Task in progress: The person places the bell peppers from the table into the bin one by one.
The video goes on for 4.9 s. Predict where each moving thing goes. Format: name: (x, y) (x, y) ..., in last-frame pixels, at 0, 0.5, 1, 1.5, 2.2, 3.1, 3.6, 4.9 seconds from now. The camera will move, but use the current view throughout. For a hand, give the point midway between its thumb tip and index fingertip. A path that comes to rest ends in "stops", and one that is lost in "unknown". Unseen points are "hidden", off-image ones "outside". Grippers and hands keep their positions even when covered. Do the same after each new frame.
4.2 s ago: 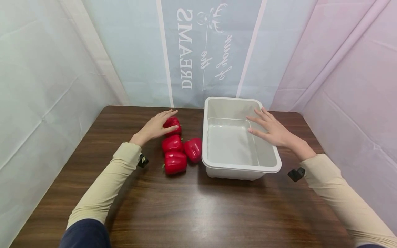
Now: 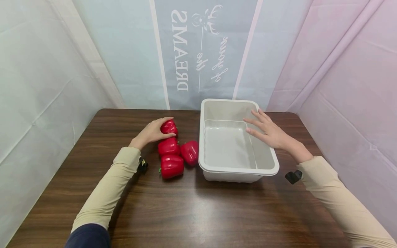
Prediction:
red bell pepper: (169, 128) (169, 125) (171, 125) (174, 123) (176, 123) (178, 119) (180, 117) (183, 113)
left hand: (176, 126) (176, 123) (178, 122) (181, 121) (183, 120) (186, 117) (188, 114) (192, 111)

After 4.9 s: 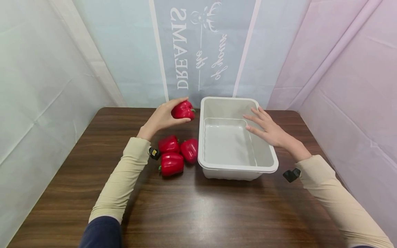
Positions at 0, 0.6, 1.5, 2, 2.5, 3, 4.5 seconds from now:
red bell pepper: (183, 111) (183, 107) (183, 105) (187, 104) (189, 104) (191, 102) (202, 102)
left hand: (191, 109) (191, 106) (192, 103) (196, 102) (198, 101) (200, 100) (212, 100)

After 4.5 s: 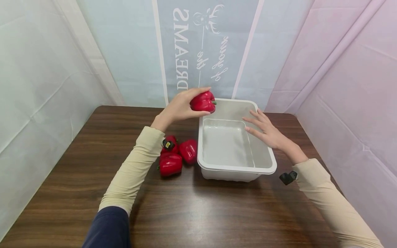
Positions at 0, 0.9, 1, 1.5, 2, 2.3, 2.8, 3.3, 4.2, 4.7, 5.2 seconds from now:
red bell pepper: (203, 103) (204, 108) (204, 108) (205, 106) (209, 108) (213, 107) (215, 109) (215, 110) (217, 112) (218, 113) (220, 114)
left hand: (213, 101) (218, 104) (218, 104) (219, 104) (222, 105) (224, 105) (225, 107) (225, 108) (225, 110) stops

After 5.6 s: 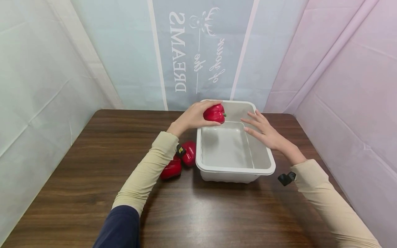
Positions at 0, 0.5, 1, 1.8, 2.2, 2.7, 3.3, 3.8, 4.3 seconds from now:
red bell pepper: (214, 114) (214, 111) (216, 111) (222, 137) stops
left hand: (223, 113) (223, 113) (224, 113) (221, 110) (219, 109) (216, 110) (215, 111) (212, 111) (211, 111)

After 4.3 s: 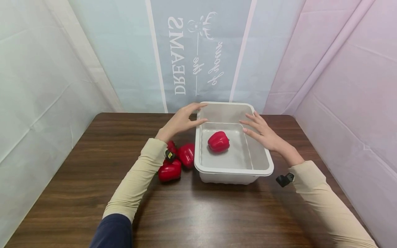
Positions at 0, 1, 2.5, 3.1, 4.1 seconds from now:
left hand: (210, 113) (206, 113) (202, 113) (200, 114) (196, 114)

